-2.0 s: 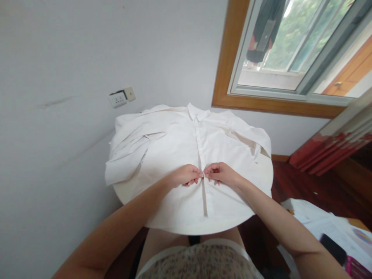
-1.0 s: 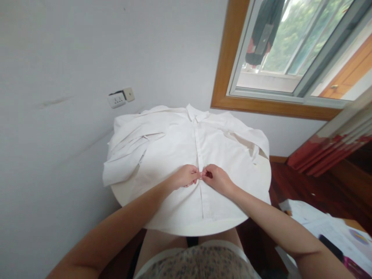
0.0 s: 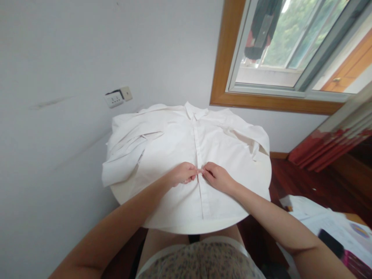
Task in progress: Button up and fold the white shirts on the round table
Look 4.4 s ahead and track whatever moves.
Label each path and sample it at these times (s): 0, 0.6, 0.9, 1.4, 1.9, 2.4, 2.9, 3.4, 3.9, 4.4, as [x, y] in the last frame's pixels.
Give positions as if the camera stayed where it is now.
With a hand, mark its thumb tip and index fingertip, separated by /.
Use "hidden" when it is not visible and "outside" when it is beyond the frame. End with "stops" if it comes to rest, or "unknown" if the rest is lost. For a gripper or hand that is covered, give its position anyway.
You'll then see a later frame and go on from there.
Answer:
white button-up shirt: [197, 160] [198, 162] [198, 161] [196, 163] [198, 171] [200, 179] [199, 175] [199, 172] [199, 174] [200, 180]
right hand: [203, 172]/[204, 177] [202, 171]/[204, 177] [201, 170]/[205, 179] [210, 161]/[208, 156] [203, 177]/[205, 162] [207, 188]/[208, 170] [203, 145]/[203, 139] [207, 146]/[212, 139] [210, 149]/[214, 142] [210, 162]/[212, 152]

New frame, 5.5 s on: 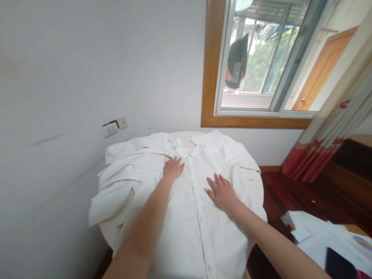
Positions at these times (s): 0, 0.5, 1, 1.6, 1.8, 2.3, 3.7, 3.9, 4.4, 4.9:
left hand: [183, 164]/[180, 158] [182, 165]/[179, 158] [179, 165]/[177, 159] [183, 167]/[180, 160] [185, 166]/[186, 161] [188, 167]/[188, 160] [192, 168]/[190, 161] [191, 168]/[190, 161] [171, 155]/[174, 148] unknown
right hand: [207, 190]/[208, 179] [195, 163]/[195, 156] [197, 162]/[202, 156] [215, 158]/[218, 153] [208, 159]/[207, 152] [191, 166]/[190, 160] [208, 158]/[214, 152] [206, 159]/[210, 153] [194, 166]/[195, 161] [194, 166]/[195, 161]

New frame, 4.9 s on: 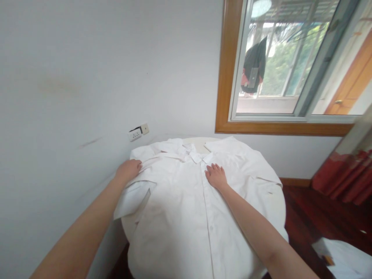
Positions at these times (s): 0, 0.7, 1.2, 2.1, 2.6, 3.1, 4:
white button-up shirt: [205, 203] [206, 203] [205, 205] [207, 218] [206, 213] [206, 209] [204, 206]
right hand: [207, 172]/[208, 166] [207, 171]/[208, 167] [214, 167]/[212, 171] [220, 175]/[220, 178] [238, 190]/[241, 195] [233, 188]/[235, 194] [210, 176]/[210, 179]

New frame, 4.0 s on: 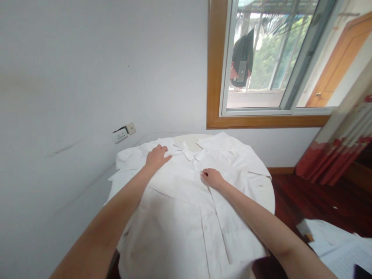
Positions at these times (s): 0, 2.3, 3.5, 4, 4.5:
left hand: [171, 155]/[167, 151] [161, 150]/[161, 150] [161, 164]/[157, 162] stops
right hand: [203, 175]/[203, 177] [205, 176]/[203, 177] [223, 185]/[214, 186] [239, 195]/[234, 198] [253, 181]/[246, 179]

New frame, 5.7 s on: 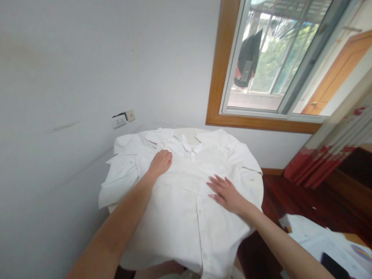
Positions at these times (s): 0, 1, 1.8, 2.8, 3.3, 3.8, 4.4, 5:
left hand: [170, 158]/[172, 157] [201, 179]/[200, 166] [204, 186]/[205, 172] [204, 186]/[205, 172] unknown
right hand: [215, 195]/[209, 185] [211, 173]/[208, 166] unknown

